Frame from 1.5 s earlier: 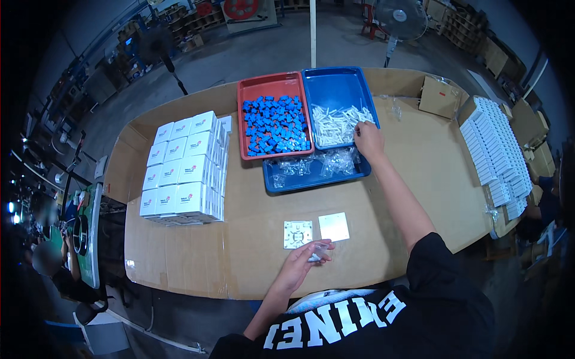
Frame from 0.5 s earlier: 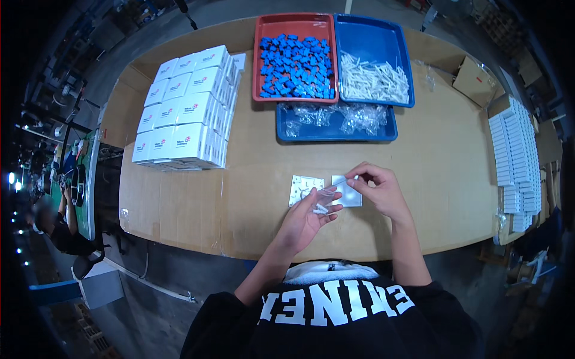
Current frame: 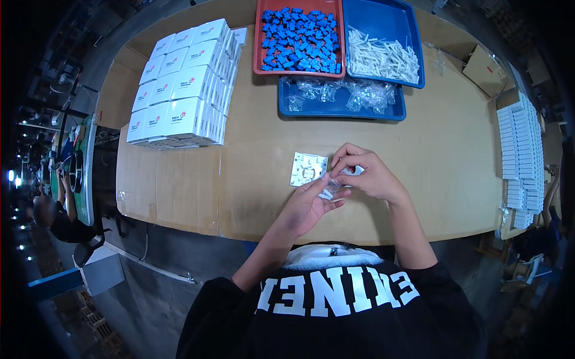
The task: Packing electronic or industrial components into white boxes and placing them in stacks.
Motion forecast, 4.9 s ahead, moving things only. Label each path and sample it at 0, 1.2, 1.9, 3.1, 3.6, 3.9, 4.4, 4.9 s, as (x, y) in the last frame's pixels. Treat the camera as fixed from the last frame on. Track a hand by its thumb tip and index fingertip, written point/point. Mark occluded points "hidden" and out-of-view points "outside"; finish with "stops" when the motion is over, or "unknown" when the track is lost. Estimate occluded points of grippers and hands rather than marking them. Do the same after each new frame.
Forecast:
left hand: (323, 176)/(339, 176) (320, 177)/(322, 171) (312, 174)/(315, 170) (316, 178)/(317, 174) (316, 177)/(316, 170) (317, 177)/(318, 171) (318, 178)/(317, 173) (313, 176)/(321, 172)
right hand: (337, 179)/(334, 176) (333, 174)/(334, 159) (335, 169)/(334, 166) (337, 168)/(334, 167) (329, 173)/(328, 168) (328, 174)/(326, 170) (328, 177)/(326, 172) (332, 175)/(330, 175)

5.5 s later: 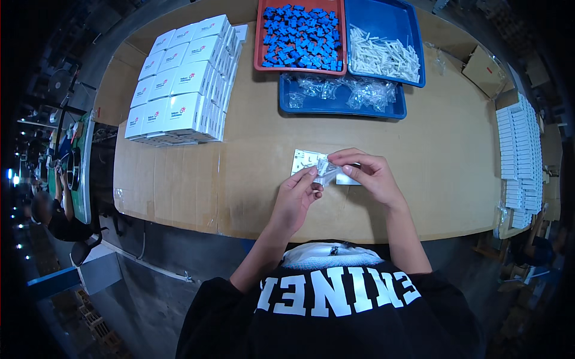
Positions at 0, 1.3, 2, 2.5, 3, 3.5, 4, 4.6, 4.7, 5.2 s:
small clear plastic bag of parts: (325, 173) (317, 175) (317, 173) (316, 171) (309, 170) stops
left hand: (312, 172)/(321, 170) (315, 176)/(308, 161) (307, 173)/(308, 164) (310, 172)/(313, 166) (306, 174)/(309, 164) (302, 175)/(305, 166) (303, 176)/(302, 170) (302, 178)/(301, 171) (301, 178)/(301, 172) (307, 189)/(306, 173)
right hand: (343, 171)/(335, 160) (325, 179)/(323, 168) (330, 171)/(327, 165) (330, 171)/(324, 169) (321, 173)/(321, 165) (319, 178)/(320, 172) (321, 178)/(322, 174) (321, 176)/(321, 172) (320, 177)/(320, 173) (328, 176)/(320, 173)

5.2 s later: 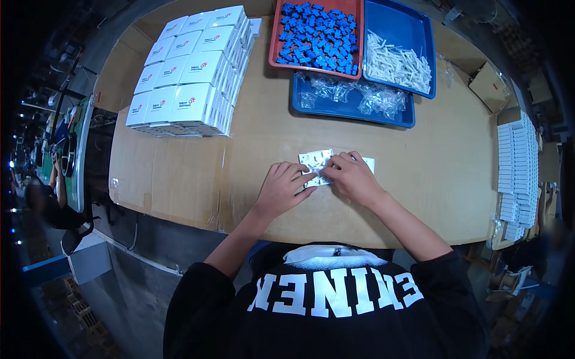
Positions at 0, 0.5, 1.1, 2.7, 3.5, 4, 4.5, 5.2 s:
small clear plastic bag of parts: (316, 171) (322, 171) (321, 174) (321, 174) (321, 174) (321, 174) (321, 174) (301, 184)
white square plastic box base: (317, 167) (320, 171) (319, 171) (325, 176) (317, 178) (317, 176) (319, 172) (302, 186)
white square lid with logo: (366, 167) (366, 167) (366, 167) (366, 167) (366, 167) (366, 167) (356, 171) (354, 168)
small blue connector: hidden hidden hidden (354, 129) (313, 166) (314, 164) (316, 154) (318, 194)
left hand: (312, 191)/(313, 175) (314, 190)/(314, 167) (316, 189)/(307, 155) (318, 196)/(311, 160) (318, 195)/(307, 156) (315, 196)/(309, 158) (320, 196)/(307, 160) (275, 171)/(309, 162)
right hand: (335, 179)/(326, 175) (330, 159)/(327, 155) (354, 24)/(355, 16) (354, 138)/(356, 121) (317, 174)/(317, 163) (315, 180)/(314, 165) (360, 193)/(360, 168) (357, 169)/(364, 151)

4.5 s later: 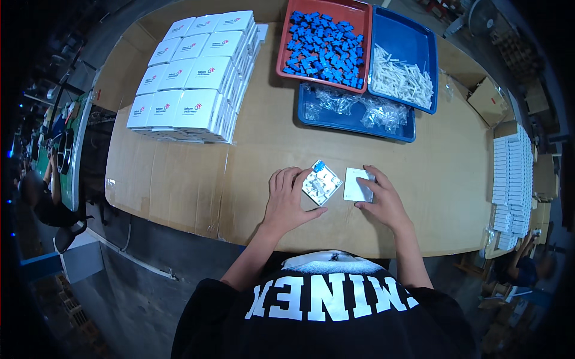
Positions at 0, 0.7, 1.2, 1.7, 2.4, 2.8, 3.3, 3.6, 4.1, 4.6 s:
small clear plastic bag of parts: (319, 186) (302, 195) (315, 197) (325, 200) (327, 205) (326, 208) (324, 208) (323, 208) (324, 209) hidden
white square plastic box base: (321, 183) (304, 197) (318, 199) (328, 202) (330, 207) (329, 210) (327, 210) (326, 210) (327, 211) (325, 217)
white square lid with logo: (358, 185) (356, 182) (376, 174) (359, 177) (335, 191) (331, 196) (329, 194) (329, 194) (328, 195) (334, 208)
small blue connector: (319, 166) (320, 206) (335, 209) (343, 214) (345, 215) (343, 218) (340, 219) (340, 219) (340, 219) hidden
left hand: (320, 207)/(310, 171) (278, 181)/(312, 173) (296, 181)/(331, 178) (308, 183)/(344, 186) (308, 186)/(339, 187) (309, 187)/(338, 191) stops
right hand: (360, 204)/(361, 180) (358, 181)/(365, 164) (384, 174)/(374, 154) (363, 174)/(348, 154) (338, 196)/(324, 182) (334, 201)/(321, 189) (328, 194)/(318, 190) (326, 194)/(317, 192) (325, 193)/(317, 194) (330, 218)/(322, 194)

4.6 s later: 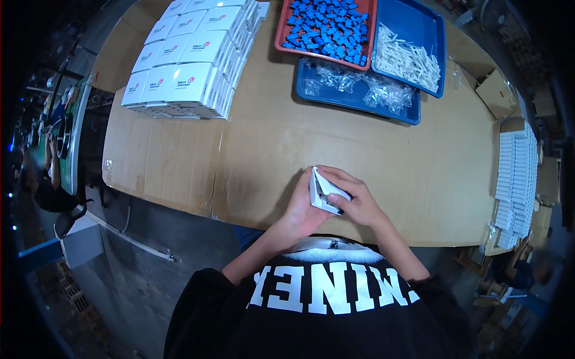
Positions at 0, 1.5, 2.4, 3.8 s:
white square plastic box base: (322, 197) (335, 196) (337, 197) (350, 187)
white square lid with logo: (331, 187) (336, 201) (336, 192) (350, 196)
left hand: (307, 168)/(336, 171) (335, 188)/(340, 166) (341, 206)/(349, 178) (343, 205)/(348, 176)
right hand: (327, 198)/(319, 173) (364, 177)/(364, 155) (356, 196)/(346, 181) (352, 206)/(353, 178)

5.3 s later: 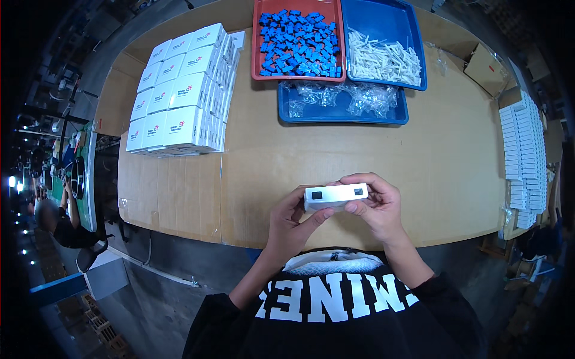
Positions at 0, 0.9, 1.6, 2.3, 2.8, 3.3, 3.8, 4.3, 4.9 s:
white square plastic box base: (336, 192) (326, 181) (326, 179) (318, 186) (314, 181) (350, 180) (355, 191) (442, 214) (511, 200)
white square lid with logo: (336, 201) (325, 186) (331, 181) (318, 166) (313, 160) (352, 177) (359, 189) (444, 211) (513, 198)
left hand: (330, 214)/(326, 191) (316, 194)/(315, 182) (302, 184)/(336, 183) (302, 185)/(312, 179) (303, 184)/(303, 180) (312, 206)/(308, 183) (324, 222)/(327, 208) (346, 220)/(349, 213) (352, 226)/(355, 219)
right hand: (344, 207)/(343, 180) (341, 183)/(338, 166) (345, 176)/(345, 156) (331, 190)/(329, 174) (327, 189)/(335, 164) (374, 174)/(346, 155) (368, 186)/(363, 162) (453, 218)/(448, 203) (516, 203)/(514, 199)

